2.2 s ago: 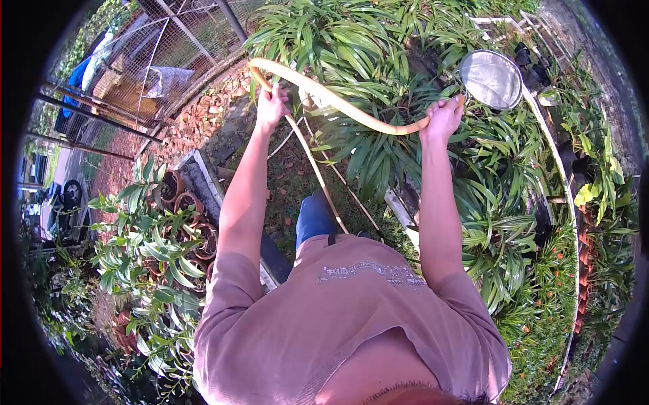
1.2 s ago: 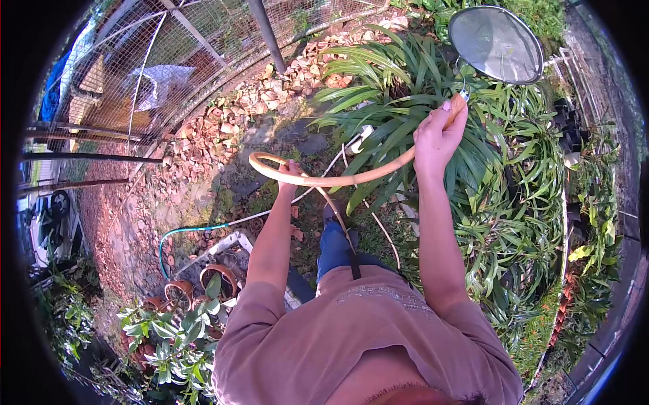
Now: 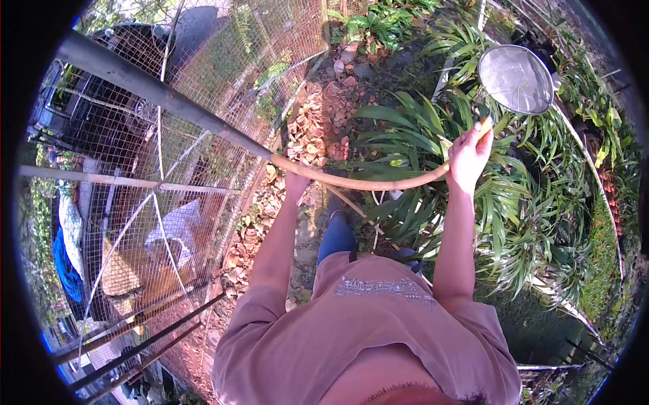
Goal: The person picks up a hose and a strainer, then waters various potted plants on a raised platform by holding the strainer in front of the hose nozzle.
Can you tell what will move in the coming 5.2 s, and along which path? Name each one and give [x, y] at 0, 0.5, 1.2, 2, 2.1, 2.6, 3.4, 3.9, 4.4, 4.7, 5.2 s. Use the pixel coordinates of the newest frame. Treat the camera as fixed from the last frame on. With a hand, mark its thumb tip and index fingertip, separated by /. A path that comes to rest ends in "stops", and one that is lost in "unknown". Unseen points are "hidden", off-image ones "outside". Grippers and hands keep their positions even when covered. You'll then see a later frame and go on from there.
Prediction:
yellow-orange garden hose: [357, 184] [338, 204] [326, 216] [352, 214] [356, 208] [374, 210] [381, 201] [386, 194] [388, 198] [391, 197] [385, 194]
round metal mesh strainer: [515, 80] [537, 156] [441, 300] [405, 282] [407, 278] [422, 266] [422, 265] [421, 265] [418, 266] [416, 268] [421, 258]
left hand: [304, 165]/[304, 165] [297, 162]/[297, 158] [300, 174]/[301, 173] [349, 198]/[354, 191] [354, 197]/[360, 191] [370, 194]/[376, 192] [359, 187]/[361, 182] [362, 177]/[358, 172] [362, 168]/[361, 169] [366, 182]/[365, 180] [373, 215]/[376, 212]
right hand: [477, 126]/[478, 121] [477, 190]/[477, 187] [395, 277]/[402, 281] [382, 263]/[384, 266] [384, 261]/[387, 263] [396, 256]/[400, 261] [400, 253]/[404, 258] [404, 253]/[407, 257] [403, 254]/[404, 256] [404, 254]/[405, 257] [408, 245]/[408, 246]

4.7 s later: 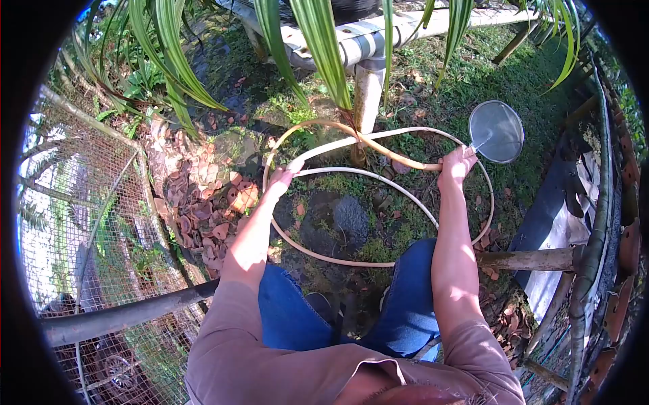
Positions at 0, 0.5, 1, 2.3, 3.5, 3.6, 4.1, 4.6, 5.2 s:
yellow-orange garden hose: [343, 128] [327, 125] [356, 130] [465, 106] hidden hidden hidden hidden hidden
round metal mesh strainer: [496, 132] [484, 108] [505, 112] hidden hidden hidden hidden hidden hidden
left hand: [299, 166]/[296, 170] [361, 167]/[357, 162] [418, 189]/[426, 174] [405, 125]/[392, 117] unknown
right hand: [462, 146]/[466, 148] [450, 125]/[451, 128] [467, 130]/[473, 133] unknown

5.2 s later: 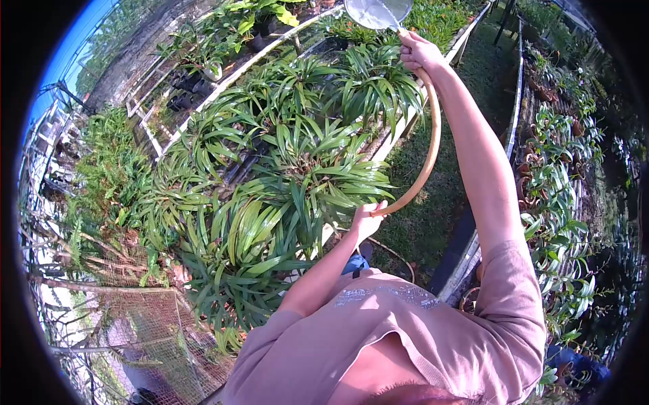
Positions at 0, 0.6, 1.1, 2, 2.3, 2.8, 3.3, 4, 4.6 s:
yellow-orange garden hose: [431, 157] [414, 126] [447, 96] [459, 62] [454, 43] [455, 27] [465, 21] [466, 7] [460, 2]
round metal mesh strainer: [378, 7] [377, 4] [425, 6] outside outside outside outside outside outside
left hand: [384, 206]/[386, 210] [378, 177]/[381, 182] [401, 139]/[400, 149] [427, 101]/[422, 108] [430, 84]/[427, 89] [443, 59]/[440, 63] [458, 46]/[455, 48] [462, 31]/[461, 32] [467, 19]/[468, 24]
right hand: [401, 37]/[398, 36] [394, 29]/[393, 29] [436, 31]/[433, 30] [456, 5]/[453, 5] outside outside outside outside outside

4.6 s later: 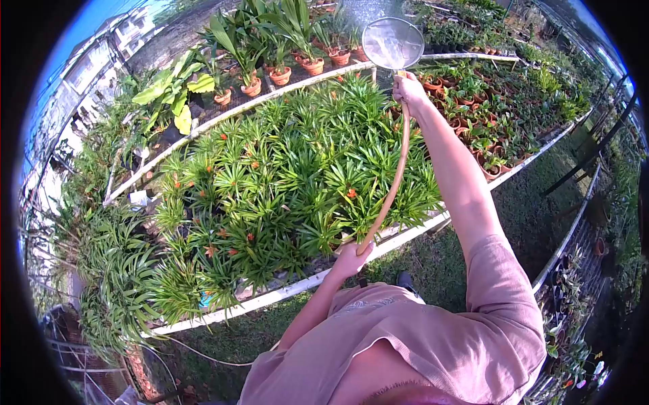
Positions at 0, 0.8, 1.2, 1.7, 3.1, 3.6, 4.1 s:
yellow-orange garden hose: [396, 181] [426, 157] [423, 152] [438, 150] [481, 144] [489, 145] [455, 148]
round metal mesh strainer: [392, 44] [417, 42] [426, 41] [431, 39] [488, 63] [495, 64] [441, 52]
left hand: [371, 247]/[364, 258] [419, 220]/[413, 232] [420, 213]/[412, 221] [433, 203]/[427, 210] [479, 184]/[474, 191] [480, 183]/[476, 194] [453, 195]/[452, 206]
right hand: [393, 76]/[396, 74] [413, 76]/[416, 74] [418, 70]/[420, 69] [429, 67]/[429, 67] [481, 82]/[481, 82] [489, 86]/[489, 85] [440, 78]/[439, 77]

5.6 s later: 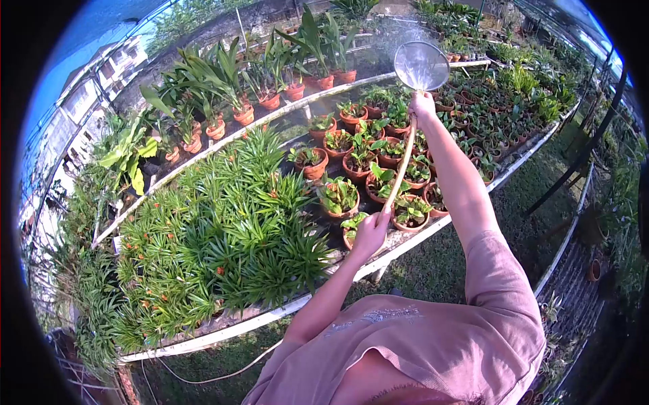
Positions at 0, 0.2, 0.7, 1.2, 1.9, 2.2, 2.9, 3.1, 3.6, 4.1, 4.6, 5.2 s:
yellow-orange garden hose: [404, 165] [427, 141] [411, 142] [405, 151] [447, 122] [454, 121] [454, 126] [450, 126] [445, 130] [449, 133] [437, 154] [403, 173]
round metal mesh strainer: [421, 66] [437, 58] [399, 54] [410, 61] [446, 51] [452, 56] [455, 59] [451, 58] [435, 56] [449, 61] [443, 82] [386, 95]
left hand: [387, 211]/[384, 227] [420, 180]/[414, 199] [407, 183]/[407, 199] [397, 192]/[398, 209] [449, 150]/[446, 166] [454, 149]/[451, 165] [453, 156]/[450, 171] [450, 156]/[447, 172] [443, 166]/[442, 180] [446, 167]/[443, 182] [429, 185]/[428, 202] [392, 212]/[396, 227]
right hand: [413, 93]/[416, 91] [429, 81]/[431, 80] [399, 81]/[400, 79] [404, 88]/[407, 87] [440, 71]/[442, 72] [447, 75]/[448, 76] [449, 79]/[451, 78] [446, 78]/[447, 78] [434, 80]/[435, 79] [444, 83]/[446, 83] [437, 103]/[438, 103] [389, 119]/[390, 119]

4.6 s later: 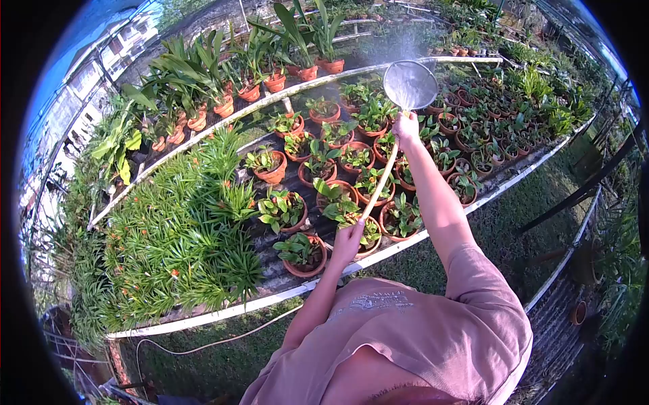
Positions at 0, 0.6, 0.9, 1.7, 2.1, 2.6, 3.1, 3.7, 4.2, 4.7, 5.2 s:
yellow-orange garden hose: [383, 180] [332, 203] [295, 216] [256, 236] [251, 236] [255, 227] [258, 227] [193, 263] [179, 260] [180, 261] [166, 271]
round metal mesh strainer: [410, 85] [326, 106] [288, 111] [222, 134] [232, 129] [236, 121] [235, 132] [156, 182] [165, 167] [161, 170] [130, 192]
left hand: [361, 222]/[358, 239] [310, 248]/[317, 263] [283, 262]/[291, 278] [253, 281]/[265, 296] [250, 281]/[263, 295] [254, 275]/[266, 290] [252, 277]/[262, 293] [195, 300]/[205, 314] [182, 300]/[193, 311] [185, 299]/[194, 311] [178, 307]/[188, 319]
right hand: [399, 112]/[401, 112] [328, 135]/[330, 134] [289, 144]/[292, 141] [234, 167]/[237, 163] [235, 165]/[238, 163] [241, 156]/[243, 155] [243, 163]/[245, 160] [172, 207]/[173, 205] [171, 197]/[174, 194] [169, 197]/[171, 195] [143, 217]/[145, 214]

